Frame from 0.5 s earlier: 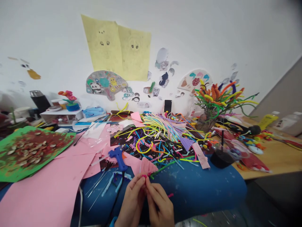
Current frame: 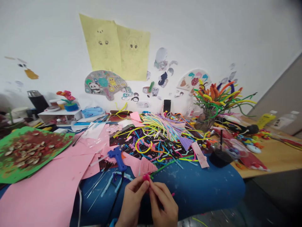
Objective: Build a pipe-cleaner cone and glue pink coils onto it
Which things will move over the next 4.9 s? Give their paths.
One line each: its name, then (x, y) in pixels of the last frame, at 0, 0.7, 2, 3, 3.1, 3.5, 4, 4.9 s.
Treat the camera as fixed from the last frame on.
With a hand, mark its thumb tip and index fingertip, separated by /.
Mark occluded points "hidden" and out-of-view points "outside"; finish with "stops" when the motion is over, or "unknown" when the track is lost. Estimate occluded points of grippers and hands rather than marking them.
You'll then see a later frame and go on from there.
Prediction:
hot pink pipe cleaner: (147, 178) (148, 178) (146, 191) (152, 192) (152, 192) (149, 206) (153, 207) (150, 187)
left hand: (148, 180)/(148, 178) (151, 178)/(150, 181) (147, 193)/(148, 199) (148, 195)/(149, 199) (148, 196)/(149, 200) (144, 190)/(151, 196) (157, 213)/(155, 211) (150, 185)/(151, 195)
right hand: (151, 191)/(146, 183) (154, 187)/(148, 183) (149, 195)/(149, 198) (158, 200)/(153, 201) (158, 200)/(154, 201) (159, 209)/(154, 212) (158, 206)/(156, 198) (159, 196)/(156, 195)

